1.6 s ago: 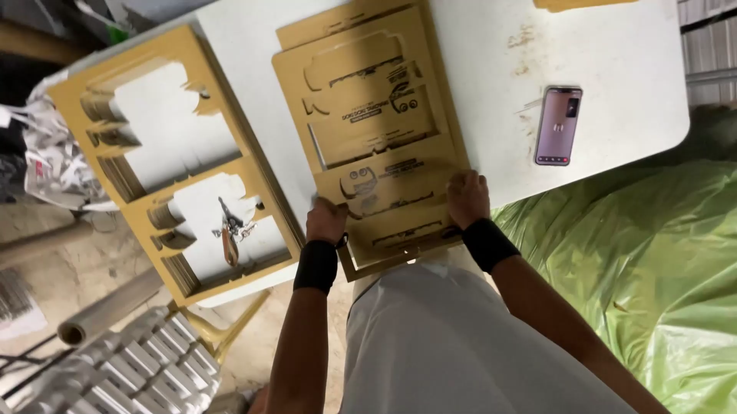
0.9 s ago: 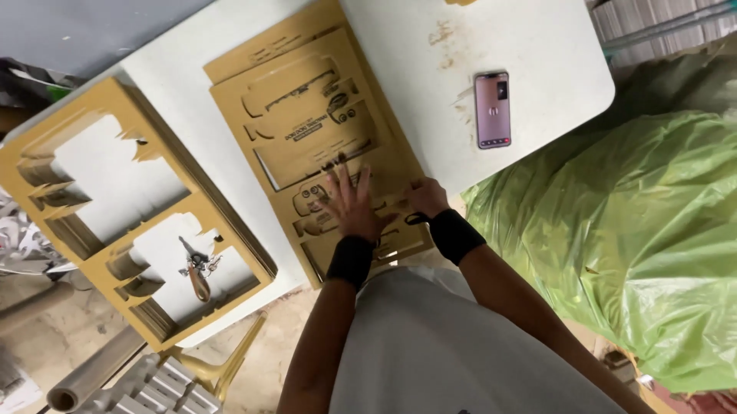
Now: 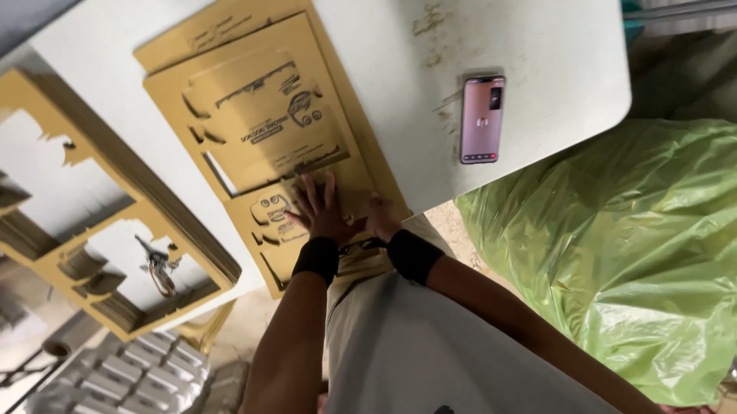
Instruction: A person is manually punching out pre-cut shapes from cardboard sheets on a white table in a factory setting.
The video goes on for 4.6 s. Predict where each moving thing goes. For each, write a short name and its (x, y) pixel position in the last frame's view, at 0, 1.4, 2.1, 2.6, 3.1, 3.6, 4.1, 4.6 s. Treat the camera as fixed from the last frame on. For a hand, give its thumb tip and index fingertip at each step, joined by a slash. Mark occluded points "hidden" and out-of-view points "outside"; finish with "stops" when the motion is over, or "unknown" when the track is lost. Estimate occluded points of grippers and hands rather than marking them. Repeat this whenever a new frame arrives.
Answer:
left hand: (364, 222)/(328, 172) (334, 192)/(270, 178) (331, 185)/(257, 180) (330, 198)/(259, 177) (332, 195)/(265, 177) (330, 183)/(255, 179) (352, 183)/(275, 174) (354, 181)/(277, 174)
right hand: (377, 188)/(371, 206) (356, 173)/(371, 163) (351, 182)/(361, 186) (326, 176)/(345, 177) (323, 174)/(357, 183) (366, 201)/(379, 190) (373, 191)/(376, 177) (371, 185)/(375, 183)

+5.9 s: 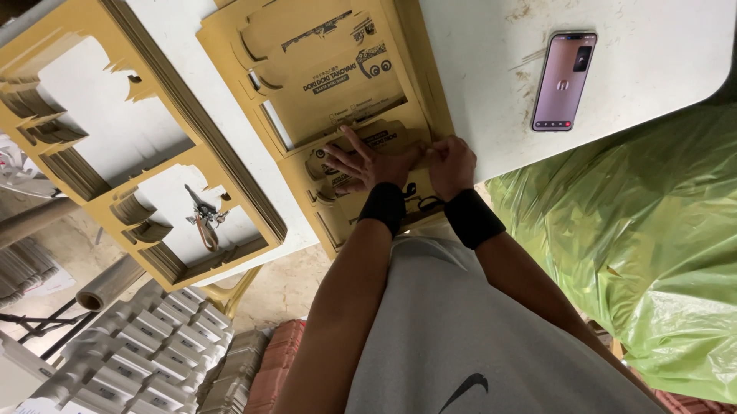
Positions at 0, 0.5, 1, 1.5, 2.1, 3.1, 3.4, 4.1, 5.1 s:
right hand: (431, 151)/(436, 150) (431, 150)/(437, 145) (434, 152)/(440, 146) (430, 159)/(429, 152) (433, 165)/(440, 135) (434, 142)/(439, 137) (426, 143)/(436, 137) (421, 144)/(432, 142) (424, 153)/(441, 148)

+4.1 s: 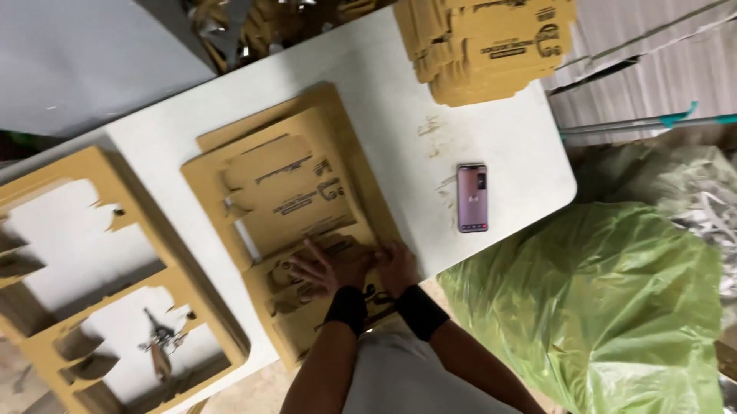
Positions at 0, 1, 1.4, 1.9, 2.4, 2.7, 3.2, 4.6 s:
left hand: (374, 248)/(303, 242) (366, 253)/(304, 244) (370, 253)/(304, 240) (371, 250)/(306, 239) (360, 249)/(308, 241) (364, 245)/(307, 240) (364, 252)/(308, 243) (276, 264)/(263, 251)
right hand: (377, 251)/(385, 248) (380, 258)/(393, 253) (385, 254)/(390, 263) (378, 240)/(387, 254) (370, 249)/(384, 243) (367, 237)/(376, 242) (374, 231)/(379, 240) (372, 239)/(378, 262)

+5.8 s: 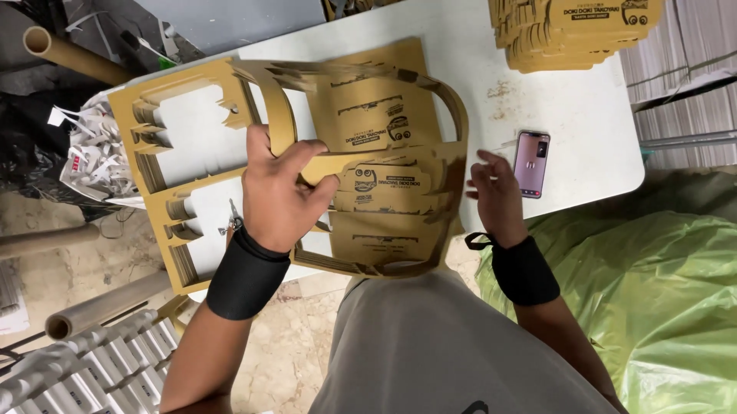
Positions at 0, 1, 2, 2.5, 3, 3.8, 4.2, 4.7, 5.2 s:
bunch of brown cardboard offcut frames: (363, 161) (336, 270) (180, 302) (152, 210) (233, 182) (229, 183) (231, 184) (244, 185) (228, 182)
left hand: (320, 174)/(322, 155) (266, 324)/(245, 299) (64, 377)/(44, 364) (43, 256)/(22, 234) (183, 204)/(175, 192) (181, 204)/(172, 192) (181, 204)/(170, 192) (196, 208)/(188, 195) (160, 189)/(138, 174)
right hand: (476, 166)/(479, 156) (407, 273)/(408, 248) (224, 317)/(219, 289) (186, 218)/(184, 190) (260, 179)/(261, 162) (254, 181)/(255, 168) (259, 182)/(261, 167) (270, 181)/(277, 166) (268, 182)/(276, 166)

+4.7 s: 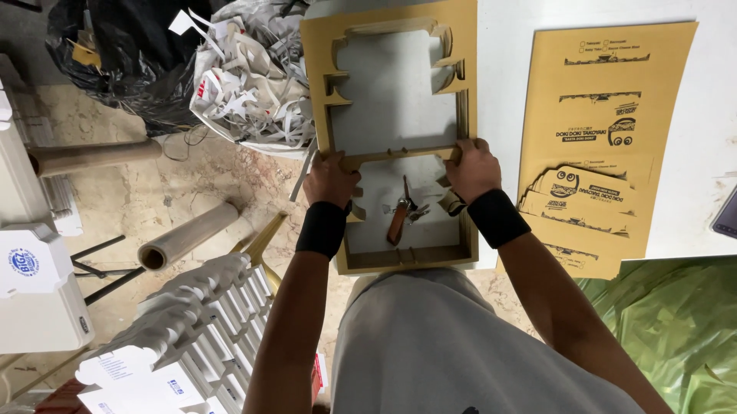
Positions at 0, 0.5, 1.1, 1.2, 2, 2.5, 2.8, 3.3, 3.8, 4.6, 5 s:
bunch of printed cardboard box cutouts: (576, 217) (576, 217) (576, 217) (576, 217) (576, 217) (576, 217) (576, 217) (563, 232) (581, 242) (603, 215) (590, 220)
left hand: (355, 176)/(344, 158) (355, 160)/(334, 139) (332, 103)/(324, 100) (330, 107)/(323, 100) (367, 221)/(356, 201) (427, 279)/(432, 273) (508, 275)/(504, 255) (510, 247)/(475, 235) (507, 253)/(495, 246) (556, 222)/(543, 199) (529, 230)/(525, 219)
right hand: (450, 162)/(458, 145) (451, 164)/(461, 146) (448, 166)/(458, 148) (447, 166)/(458, 149) (449, 176)/(466, 138) (499, 315)/(499, 308) (580, 282)/(589, 278) (608, 252)/(606, 253) (627, 273)/(628, 262) (653, 214)/(683, 189) (644, 219)/(651, 203)

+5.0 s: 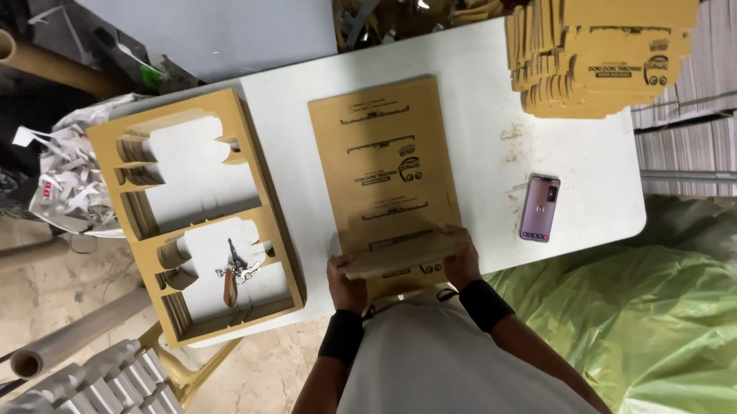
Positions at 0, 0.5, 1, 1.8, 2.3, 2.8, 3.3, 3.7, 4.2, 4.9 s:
bunch of printed cardboard box cutouts: (403, 253) (409, 258) (520, 282) (550, 179) (608, 23) (616, 27) (623, 25) stops
left hand: (360, 271)/(349, 262) (395, 293)/(380, 281) (486, 332)/(500, 324) (564, 267)/(557, 247) (419, 351)/(400, 339) (405, 353)/(398, 348) (379, 304)/(359, 293) (370, 301)/(349, 273) (371, 291)/(352, 274) (361, 278)/(350, 274)
right hand: (448, 245)/(446, 230) (454, 252)/(453, 241) (561, 269)/(585, 216) (608, 219)/(604, 215) (639, 53)/(625, 58) (636, 76)/(618, 92) (512, 254)/(509, 260) (466, 274)/(475, 251) (464, 267)/(473, 250) (467, 261)/(476, 251)

